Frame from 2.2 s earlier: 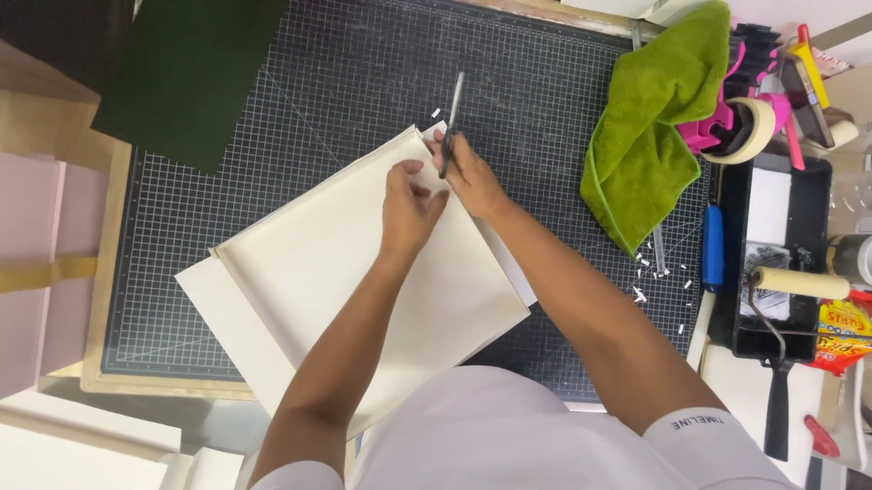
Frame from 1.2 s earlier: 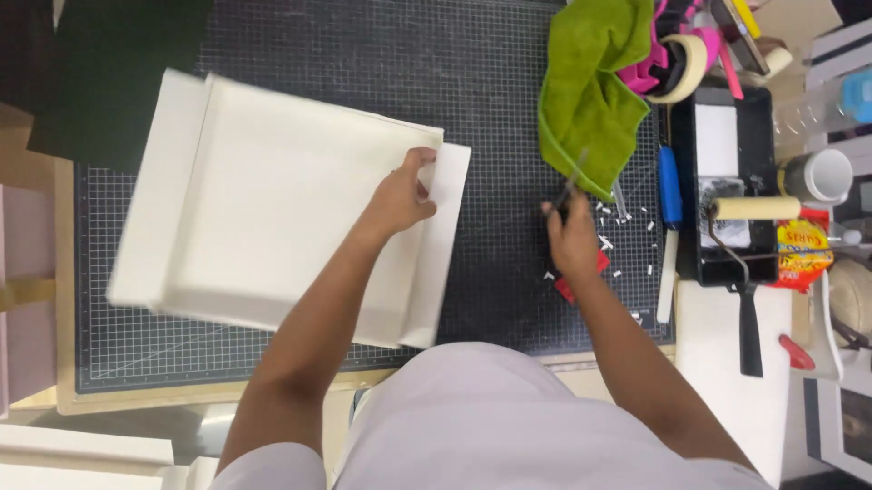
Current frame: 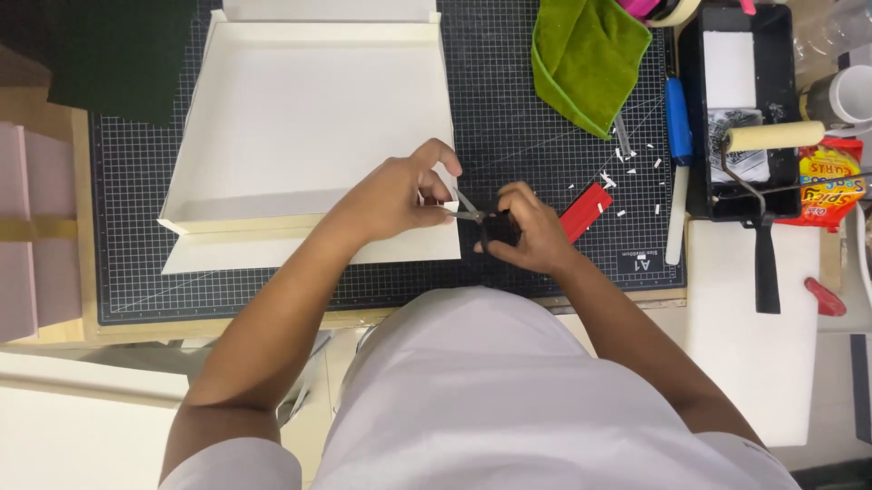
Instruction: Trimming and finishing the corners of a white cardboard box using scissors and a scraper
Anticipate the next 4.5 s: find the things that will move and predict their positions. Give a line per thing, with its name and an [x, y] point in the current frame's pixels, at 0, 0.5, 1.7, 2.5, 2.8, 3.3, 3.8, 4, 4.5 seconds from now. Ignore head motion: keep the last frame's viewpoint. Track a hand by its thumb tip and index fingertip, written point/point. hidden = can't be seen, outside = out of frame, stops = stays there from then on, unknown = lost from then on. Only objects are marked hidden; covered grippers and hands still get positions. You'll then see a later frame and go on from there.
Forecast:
white cardboard box: [316, 133] [315, 136] [300, 142] [295, 139] [295, 140] [302, 137] [304, 141] [312, 150] [321, 158]
black-handled scissors: [482, 218] [473, 216] [514, 171] [488, 139] [490, 138] [476, 179] [504, 169] [490, 171] [488, 174]
left hand: [446, 220]/[454, 178] [445, 229]/[451, 183] [463, 142]/[451, 89] [456, 137]/[456, 82] [455, 139]/[455, 82] [430, 104]/[460, 85] [454, 131]/[464, 128] [463, 143]/[472, 142] [470, 153]/[471, 154]
right hand: [485, 243]/[502, 214] [473, 228]/[493, 210] [516, 197]/[528, 188] [497, 164]/[515, 151] [500, 162]/[519, 152] [477, 195]/[491, 183] [506, 193]/[522, 177] [492, 195]/[509, 177] [492, 195]/[505, 182]

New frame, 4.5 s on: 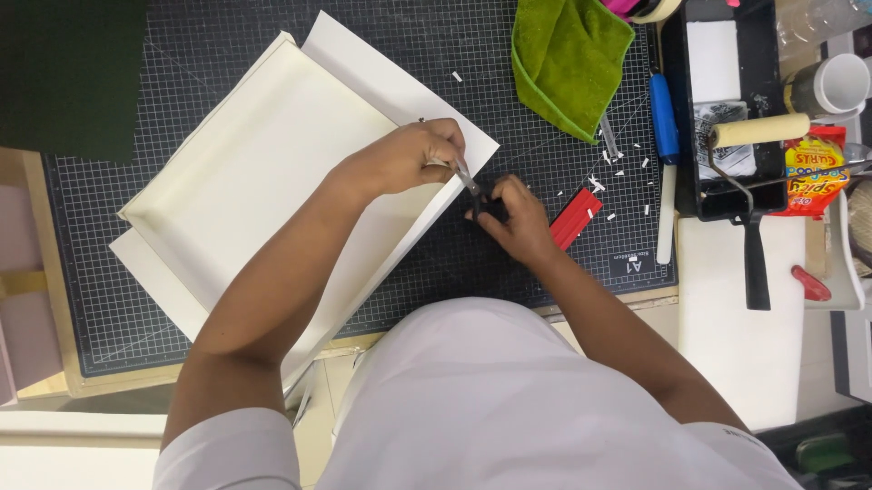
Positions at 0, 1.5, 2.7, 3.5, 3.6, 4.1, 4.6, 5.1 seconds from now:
white cardboard box: [300, 193] [294, 210] [293, 197] [293, 197] [293, 197] [293, 197] [322, 152] [355, 145]
black-handled scissors: [476, 192] [355, 92] [439, 36] [495, 247] [476, 240] [519, 267] [564, 204] [539, 230]
left hand: [456, 178]/[458, 179] [310, 53]/[304, 10] [299, 25]/outside [544, 119]/[581, 96] [548, 128]/[588, 104] [400, 115]/[363, 80] [410, 224]/[441, 181] [477, 233]/[472, 227]
right hand: [482, 214]/[493, 200] [360, 123]/[391, 115] [423, 64]/[428, 60] [472, 258]/[471, 216] [466, 251]/[467, 206] [515, 281]/[516, 232] [550, 221]/[563, 215] [534, 252]/[543, 246]

